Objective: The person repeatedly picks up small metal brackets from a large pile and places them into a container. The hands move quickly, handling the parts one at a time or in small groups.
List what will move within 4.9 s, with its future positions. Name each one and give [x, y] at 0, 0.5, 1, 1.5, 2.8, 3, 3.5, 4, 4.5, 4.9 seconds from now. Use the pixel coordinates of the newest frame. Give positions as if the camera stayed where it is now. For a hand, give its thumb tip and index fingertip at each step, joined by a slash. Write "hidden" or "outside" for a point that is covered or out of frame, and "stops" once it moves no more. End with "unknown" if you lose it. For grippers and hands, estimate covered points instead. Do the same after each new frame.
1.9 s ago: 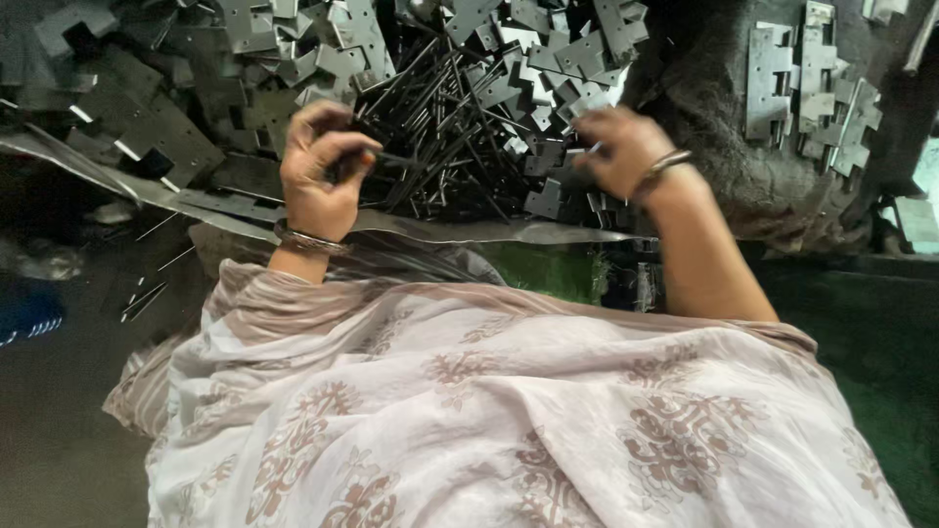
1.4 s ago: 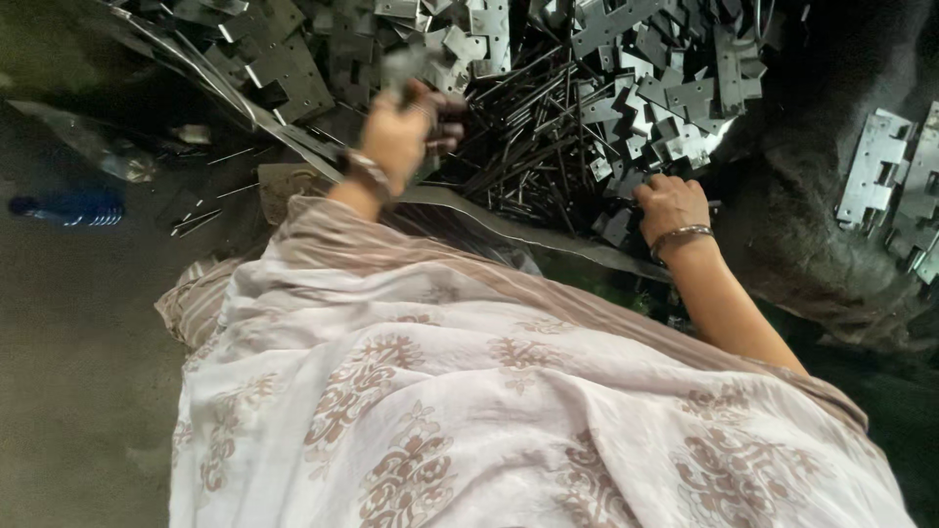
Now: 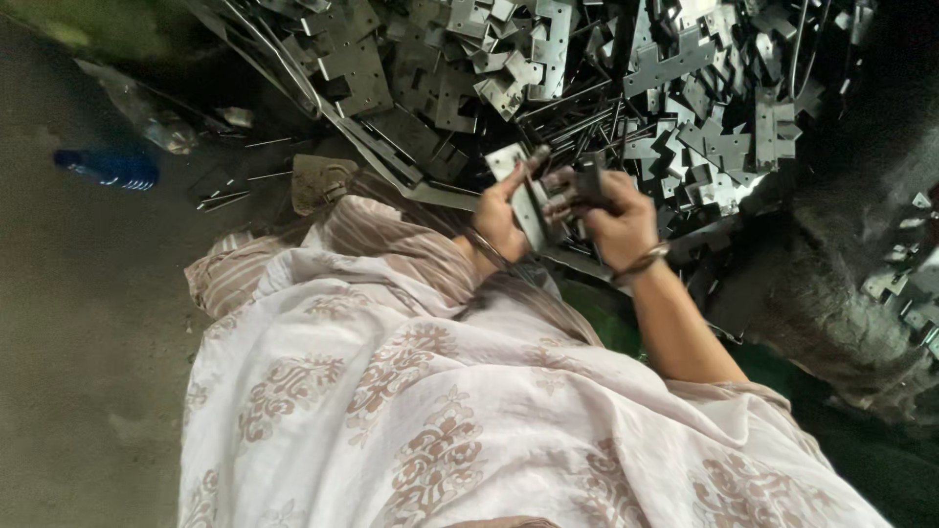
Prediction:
notched steel hinge leaf: [518, 197] [686, 182] [921, 250] hidden hidden hidden hidden hidden hidden hidden
notched steel hinge leaf: [590, 185] [689, 188] [923, 250] hidden hidden hidden hidden hidden hidden hidden
notched steel hinge leaf: hidden hidden [411, 154] [427, 110] [542, 211] [551, 218] [546, 213] [528, 34] [522, 181] [605, 188]
notched steel hinge leaf: hidden hidden hidden [691, 230] [685, 220] [666, 226] [686, 237] [702, 226] [601, 179] [609, 192]
thin steel hinge pin: hidden hidden hidden hidden hidden hidden hidden [569, 74] [539, 172] hidden
left hand: [511, 169]/[538, 160] [464, 208]/[448, 172] [428, 182]/[420, 169] [401, 44]/[410, 45] [544, 229]/[537, 232] [570, 233]/[569, 235] [556, 224]/[550, 228] [563, 35]/[567, 13] [517, 156]/[543, 144] [526, 174]/[522, 118]
right hand: [584, 212]/[586, 168] [700, 216]/[709, 180] [893, 282]/outside [651, 262]/[674, 233] [719, 212]/[721, 206] [708, 216]/[711, 206] [708, 209]/[707, 199] [719, 194]/[708, 186] [596, 207]/[605, 154] [622, 220]/[628, 175]

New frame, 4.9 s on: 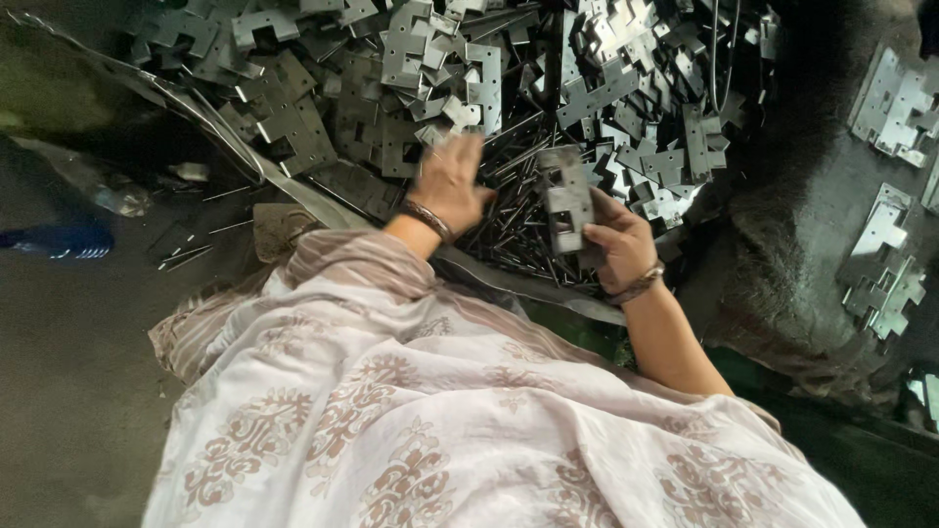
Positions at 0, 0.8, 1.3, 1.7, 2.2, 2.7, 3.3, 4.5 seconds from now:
notched steel hinge leaf: [565, 198] [861, 209] hidden hidden hidden hidden hidden hidden
notched steel hinge leaf: [569, 201] [861, 209] hidden hidden hidden hidden hidden hidden
notched steel hinge leaf: hidden [442, 185] [396, 141] [462, 165] [493, 189] [487, 198] [594, 194] hidden
notched steel hinge leaf: hidden hidden hidden [579, 103] [621, 207] [493, 201] [596, 198] hidden
notched steel hinge leaf: hidden hidden hidden hidden hidden hidden [385, 151] [319, 125]
left hand: [490, 193]/[479, 141] [433, 165]/[424, 156] [407, 136]/[411, 94] [473, 167]/[483, 157] [490, 176]/[497, 166] [493, 166]/[519, 182] [402, 149]/[376, 132] [333, 152]/[335, 109]
right hand: [585, 227]/[585, 184] [817, 243]/[873, 207] [524, 141]/[497, 125] [600, 114]/[596, 107] [637, 177]/[632, 174] [508, 237]/[496, 189] [612, 222]/[614, 189] [517, 135]/[503, 120]

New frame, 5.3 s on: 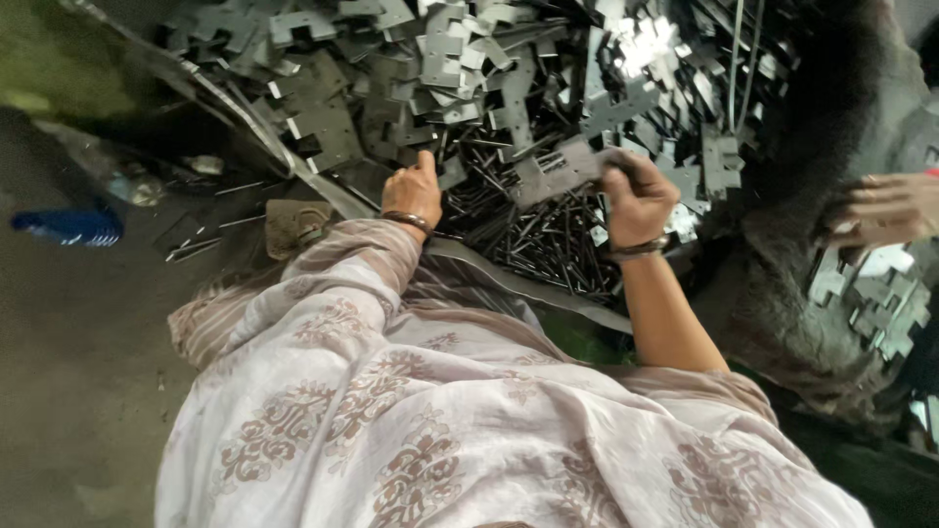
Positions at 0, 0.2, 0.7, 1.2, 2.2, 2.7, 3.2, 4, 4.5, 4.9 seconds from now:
notched steel hinge leaf: [418, 164] [431, 178] [417, 201] [486, 206] [840, 241] hidden hidden hidden hidden hidden
notched steel hinge leaf: [558, 172] [595, 187] [561, 159] [494, 210] [840, 241] hidden hidden hidden hidden hidden
notched steel hinge leaf: hidden hidden hidden hidden hidden [409, 162] [389, 209] [412, 138] [354, 132] [464, 223]
notched steel hinge leaf: [512, 97] [512, 97] [512, 97] [512, 97] [512, 97] [501, 90] [492, 125] [475, 208] [475, 208] hidden
notched steel hinge leaf: hidden hidden hidden hidden hidden hidden hidden [592, 122] [629, 182] [471, 227]
thin steel hinge pin: hidden hidden [405, 153] [463, 174] hidden hidden hidden hidden hidden hidden
thin steel hinge pin: hidden hidden hidden hidden hidden hidden hidden hidden [381, 129] [442, 173]
left hand: [426, 182]/[424, 165] [420, 195]/[420, 176] [439, 196]/[446, 175] [493, 216]/[499, 200] [399, 148]/[374, 117] [415, 170]/[389, 147] [393, 228]/[396, 174] [428, 136]/[430, 136] [343, 97]/[359, 94] [442, 185]/[477, 181]
right hand: [612, 166]/[610, 152] [651, 176]/[652, 167] [577, 208]/[592, 193] [524, 250]/[512, 208] [797, 237]/[819, 222] [499, 120]/[512, 88] [502, 143]/[493, 119] [586, 120]/[588, 114] [649, 165]/[625, 136] [485, 271]/[475, 207]

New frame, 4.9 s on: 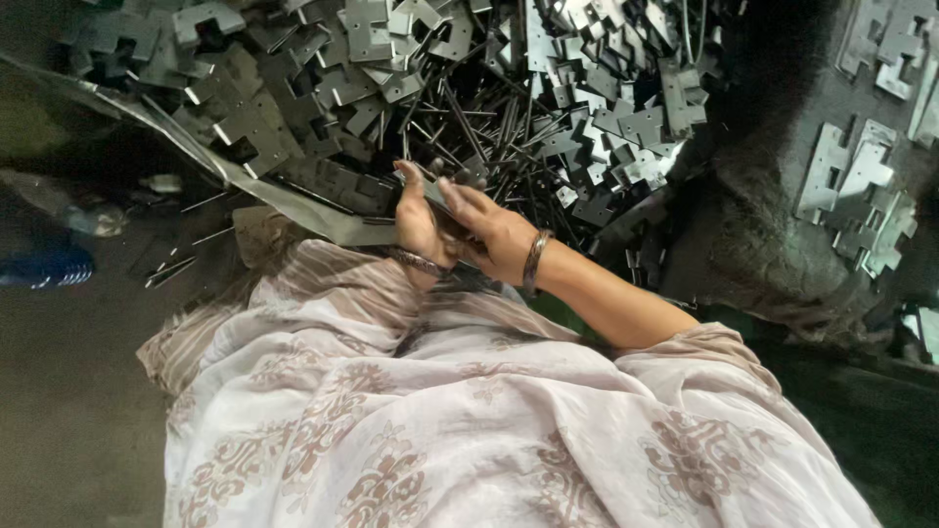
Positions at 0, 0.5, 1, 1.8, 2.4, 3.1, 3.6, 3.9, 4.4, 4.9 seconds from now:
notched steel hinge leaf: [437, 202] [676, 120] [807, 170] hidden hidden hidden hidden hidden hidden hidden
notched steel hinge leaf: [445, 205] [678, 123] [810, 170] hidden hidden hidden hidden hidden hidden hidden
notched steel hinge leaf: hidden [461, 187] [450, 174] [434, 146] [413, 170] [584, 140] [681, 155] [709, 140] outside hidden
notched steel hinge leaf: hidden hidden hidden [639, 121] [553, 161] [589, 143] [683, 159] [710, 144] outside hidden
notched steel hinge leaf: hidden hidden hidden hidden hidden hidden [388, 180] [449, 177] [450, 200] [392, 102]
left hand: [408, 167]/[444, 157] [459, 196]/[468, 167] [447, 176]/[447, 157] [444, 147]/[457, 135] [426, 135]/[433, 135] [405, 167]/[413, 158] [388, 178]/[389, 164] [428, 141]/[410, 136] [444, 181]/[437, 162] [385, 141]/[370, 96]
right hand: [467, 247]/[444, 184] [682, 167]/[705, 123] [727, 161]/[751, 129] [640, 130]/[634, 115] [567, 154]/[562, 134] [605, 167]/[596, 127] [695, 181]/[698, 148] [714, 167]/[724, 132] [881, 207]/[927, 182] [669, 153]/[679, 127]

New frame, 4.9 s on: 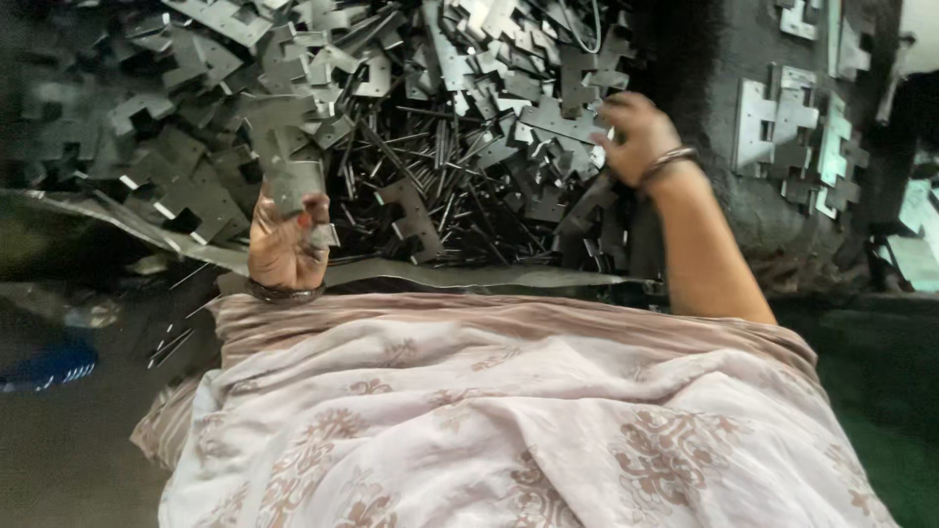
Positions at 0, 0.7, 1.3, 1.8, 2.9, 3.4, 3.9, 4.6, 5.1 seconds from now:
notched steel hinge leaf: [291, 169] [324, 211] [314, 230] [398, 235] hidden hidden hidden hidden hidden
notched steel hinge leaf: [565, 123] [506, 121] [493, 183] [406, 238] hidden hidden hidden hidden hidden
notched steel hinge leaf: hidden hidden hidden hidden [375, 215] [324, 205] [220, 171] [313, 256] [419, 189]
notched steel hinge leaf: hidden hidden hidden hidden hidden [556, 146] [493, 156] [461, 163] [424, 189]
left hand: [292, 209]/[266, 167] [333, 210]/[339, 209] [313, 197]/[326, 193] [385, 214]/[422, 220] [373, 210]/[373, 210] [351, 203]/[333, 186] [222, 215]/[197, 193] [291, 238]/[324, 212] [430, 216]/[420, 195]
right hand: [598, 141]/[603, 113] [528, 121]/[524, 97] [501, 166]/[496, 141] [430, 273]/[394, 223] [536, 188]/[517, 169] [548, 129]/[558, 104] [500, 166]/[490, 145] [479, 187]/[464, 143] [450, 223]/[428, 180]

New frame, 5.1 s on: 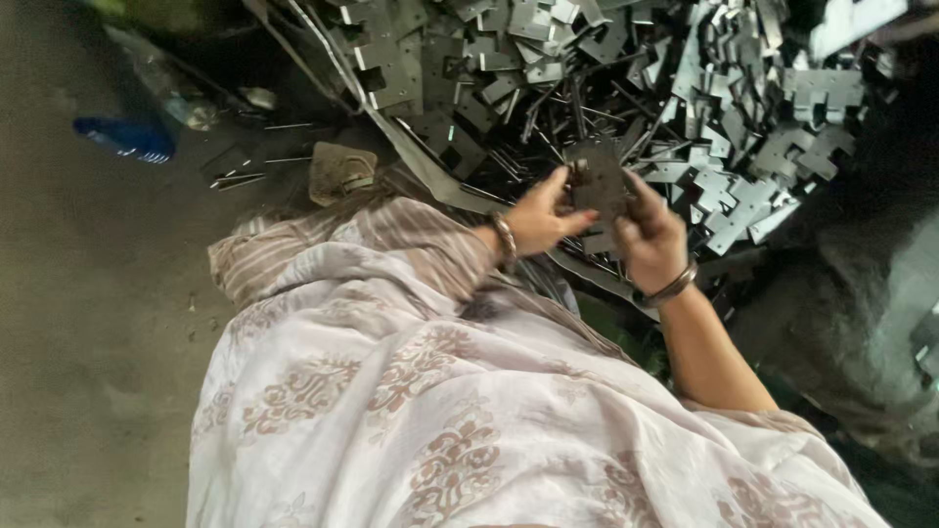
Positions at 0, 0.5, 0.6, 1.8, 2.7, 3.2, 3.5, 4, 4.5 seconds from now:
notched steel hinge leaf: [597, 183] [747, 223] [833, 221] hidden hidden hidden hidden hidden hidden
notched steel hinge leaf: [602, 186] [747, 227] [833, 226] hidden hidden hidden hidden hidden hidden
notched steel hinge leaf: hidden [448, 161] [450, 165] [535, 159] [555, 191] [769, 198] outside hidden hidden
notched steel hinge leaf: hidden hidden hidden [717, 211] [570, 202] [769, 203] outside hidden hidden
notched steel hinge leaf: hidden hidden hidden hidden hidden hidden [456, 130] [493, 128] [523, 156]
left hand: [590, 213]/[587, 190] [450, 160]/[459, 163] [454, 156]/[461, 161] [549, 162]/[552, 161] [580, 161]/[577, 186] [441, 124]/[438, 53] [448, 147]/[467, 108] [468, 87]/[474, 75] [533, 156]/[544, 151]
right hand: [611, 227]/[613, 181] [748, 252]/[772, 225] [818, 267]/[859, 238] [687, 234]/[737, 197] [579, 236]/[579, 181] [761, 241]/[786, 210] [899, 301]/outside [698, 209]/[731, 178] [686, 203]/[702, 181]

